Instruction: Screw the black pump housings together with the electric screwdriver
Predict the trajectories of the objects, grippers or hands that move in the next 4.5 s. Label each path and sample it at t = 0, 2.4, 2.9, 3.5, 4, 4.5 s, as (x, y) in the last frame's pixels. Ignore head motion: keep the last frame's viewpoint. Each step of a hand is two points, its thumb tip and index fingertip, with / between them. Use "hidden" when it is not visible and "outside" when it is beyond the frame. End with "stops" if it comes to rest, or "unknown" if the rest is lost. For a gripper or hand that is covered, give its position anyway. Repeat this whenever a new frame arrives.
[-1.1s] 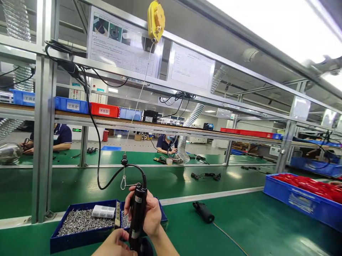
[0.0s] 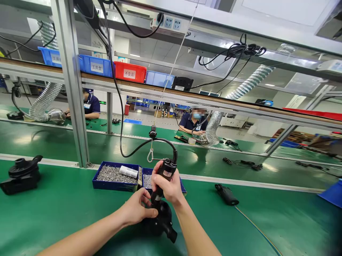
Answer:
black electric screwdriver: (163, 180) hidden hidden (171, 180) (169, 182) (170, 184)

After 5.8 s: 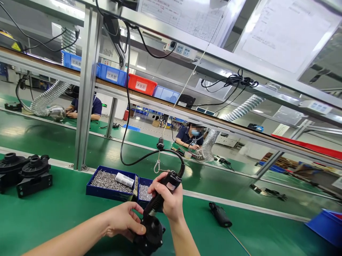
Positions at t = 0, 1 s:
right hand: (155, 182)/(158, 182) (171, 188)/(153, 175)

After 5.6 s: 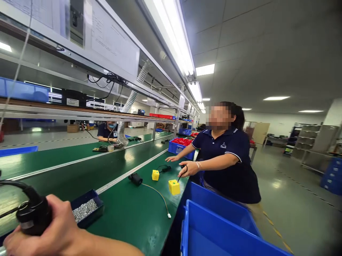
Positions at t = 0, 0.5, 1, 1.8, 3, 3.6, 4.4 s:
black electric screwdriver: hidden hidden (57, 208) (56, 213) (58, 221) (52, 228) (55, 228)

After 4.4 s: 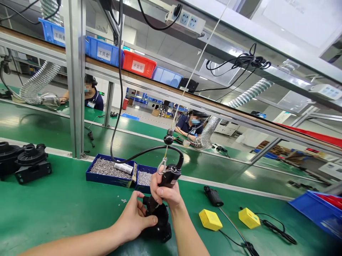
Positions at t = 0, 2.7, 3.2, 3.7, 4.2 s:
black electric screwdriver: (164, 185) (158, 164) stops
black pump housing: (158, 223) (156, 207) stops
small yellow pump with black cord: (211, 220) (151, 234) (155, 240) outside outside
left hand: (157, 219)/(144, 201) outside/(163, 206) outside/(174, 229) outside outside
right hand: (158, 191)/(160, 181) outside/(161, 252) outside/(162, 249) outside outside

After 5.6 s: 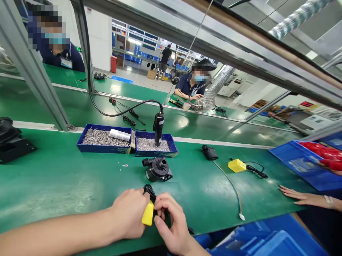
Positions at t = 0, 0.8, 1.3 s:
small yellow pump with black cord: (148, 213) (148, 221) (145, 222)
left hand: (144, 223)/(145, 207) (139, 228)/(145, 213) (139, 226)/(144, 214)
right hand: (158, 218)/(156, 214) (153, 235)/(145, 238) (151, 239)/(145, 242)

